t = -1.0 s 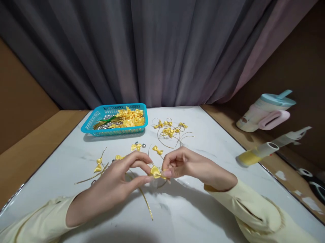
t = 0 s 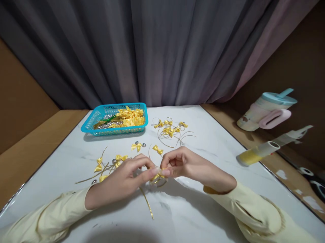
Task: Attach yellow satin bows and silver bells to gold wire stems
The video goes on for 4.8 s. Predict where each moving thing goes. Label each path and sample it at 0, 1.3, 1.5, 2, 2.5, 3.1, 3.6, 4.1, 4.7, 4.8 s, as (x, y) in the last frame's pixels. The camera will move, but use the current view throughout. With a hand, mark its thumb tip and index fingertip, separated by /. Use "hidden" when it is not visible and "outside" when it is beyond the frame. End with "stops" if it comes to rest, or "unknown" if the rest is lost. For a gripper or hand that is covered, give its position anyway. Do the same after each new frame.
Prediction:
yellow satin bow on gold wire with bell: (158, 177) (159, 170) (157, 168) (154, 163) (154, 162) (154, 162) (154, 160) (154, 158) (152, 156) (152, 156)
left hand: (157, 168)/(154, 179) (152, 168)/(151, 180) (153, 166)/(150, 178) (150, 158)/(148, 173) (149, 158)/(147, 175) (149, 157)/(147, 174) (149, 156)/(147, 172) (149, 156)/(148, 170) (147, 154)/(148, 166) (147, 154)/(147, 166)
right hand: (160, 177)/(164, 177) (170, 148)/(161, 133) (170, 142)/(165, 135) (158, 166)/(156, 173) (160, 174)/(160, 187) (160, 172)/(158, 186) (159, 172)/(158, 187) (156, 170)/(156, 184) (153, 166)/(154, 182) (154, 166)/(154, 180)

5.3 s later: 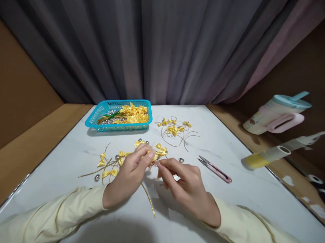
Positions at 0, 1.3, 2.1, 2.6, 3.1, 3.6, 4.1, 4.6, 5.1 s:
yellow satin bow on gold wire with bell: (157, 155) (159, 154) (164, 154) (173, 171) (175, 178) (176, 181) stops
left hand: (153, 150)/(152, 164) (158, 150)/(158, 164) (159, 153)/(160, 163) (169, 169)/(173, 176) (170, 172)/(165, 185) (172, 177)/(166, 189) (173, 176)/(167, 190) (171, 175)/(165, 188) (171, 175)/(165, 186)
right hand: (163, 167)/(156, 173) (163, 165)/(158, 166) (165, 163)/(171, 150) (168, 161)/(168, 136) (179, 145)/(183, 131) (183, 133)/(193, 124) (175, 139)/(181, 135) (176, 143)/(182, 137) (176, 136)/(182, 136)

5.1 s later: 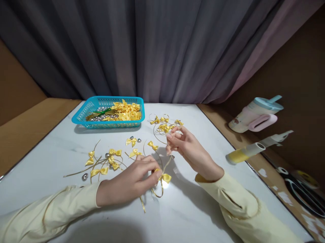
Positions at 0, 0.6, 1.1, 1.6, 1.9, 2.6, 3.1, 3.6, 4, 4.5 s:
yellow satin bow on gold wire with bell: (164, 178) (159, 165) (160, 166) (159, 166) (158, 164) (162, 174) (161, 176) (162, 178) (158, 173) (159, 161)
left hand: (161, 170)/(155, 181) (157, 161)/(154, 174) (157, 163)/(152, 175) (155, 166)/(151, 178) (155, 166)/(151, 178) (157, 172)/(153, 184) (158, 173)/(151, 185) (157, 172)/(152, 184) (155, 166)/(150, 177) (154, 160)/(151, 170)
right hand: (167, 133)/(172, 133) (160, 171)/(170, 187) (163, 168)/(173, 182) (163, 171)/(163, 178) (164, 169)/(160, 176) (165, 181)/(166, 175) (158, 187)/(164, 184) (160, 181)/(159, 187) (167, 157)/(159, 152) (170, 159)/(169, 155)

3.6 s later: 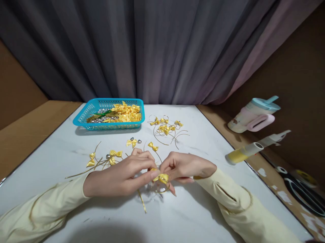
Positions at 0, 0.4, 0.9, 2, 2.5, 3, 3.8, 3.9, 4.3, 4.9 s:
yellow satin bow on gold wire with bell: (162, 178) (158, 173) (159, 161) (163, 163) (160, 159) (159, 160) (158, 173) (158, 173) (159, 177) (159, 172)
left hand: (157, 172)/(152, 184) (156, 166)/(150, 177) (154, 160)/(152, 171) (159, 167)/(156, 182) (159, 163)/(154, 176) (158, 164)/(153, 177) (158, 172)/(148, 186) (157, 173)/(148, 187) (158, 177)/(147, 191) (156, 172)/(147, 184)
right hand: (161, 181)/(160, 188) (167, 158)/(159, 153) (169, 159)/(169, 156) (158, 171)/(163, 193) (162, 169)/(167, 173) (166, 166)/(159, 167) (167, 169)/(157, 170) (167, 169)/(158, 171) (166, 171)/(159, 176) (165, 178)/(167, 186)

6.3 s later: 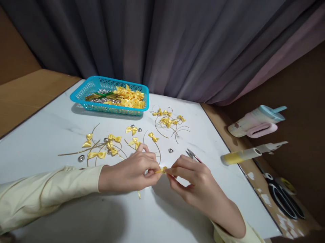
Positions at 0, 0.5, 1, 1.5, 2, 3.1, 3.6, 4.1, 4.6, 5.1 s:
yellow satin bow on gold wire with bell: (162, 170) (160, 160) (158, 161) (158, 161) (158, 163) (161, 158) (161, 156) (160, 154) (161, 157) (161, 159)
left hand: (159, 171)/(147, 179) (155, 163)/(148, 175) (154, 162)/(146, 173) (154, 162)/(144, 171) (155, 165)/(144, 174) (160, 160)/(151, 170) (159, 158)/(153, 168) (157, 156)/(150, 167) (159, 159)/(150, 170) (161, 163)/(151, 172)
right hand: (171, 173)/(165, 178) (165, 172)/(165, 172) (164, 166)/(160, 164) (163, 168)/(157, 164) (167, 167)/(159, 168) (154, 166)/(157, 187) (163, 159)/(158, 164) (168, 162)/(165, 165) (167, 157)/(170, 162) (168, 156)/(170, 161)

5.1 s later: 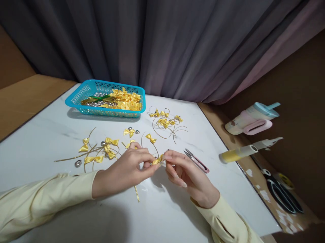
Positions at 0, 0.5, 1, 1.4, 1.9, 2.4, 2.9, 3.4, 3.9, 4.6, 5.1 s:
yellow satin bow on gold wire with bell: (158, 160) (158, 157) (157, 154) (159, 154) (158, 172) (159, 157) (160, 155) (161, 156) (160, 158) (158, 157) (158, 156)
left hand: (158, 164)/(149, 174) (159, 160)/(148, 172) (157, 158)/(153, 171) (160, 159)/(144, 171) (157, 174)/(153, 186) (160, 158)/(138, 170) (160, 159)/(140, 177) (161, 161)/(140, 178) (162, 164)/(143, 179) (158, 161)/(145, 172) (158, 160)/(143, 171)
right hand: (165, 157)/(167, 162) (163, 163)/(169, 161) (158, 167)/(155, 165) (162, 170)/(163, 183) (177, 156)/(172, 166) (177, 156)/(169, 162) (155, 168)/(158, 185) (156, 167)/(168, 186) (158, 169)/(171, 184) (157, 171)/(161, 181) (164, 163)/(158, 166)

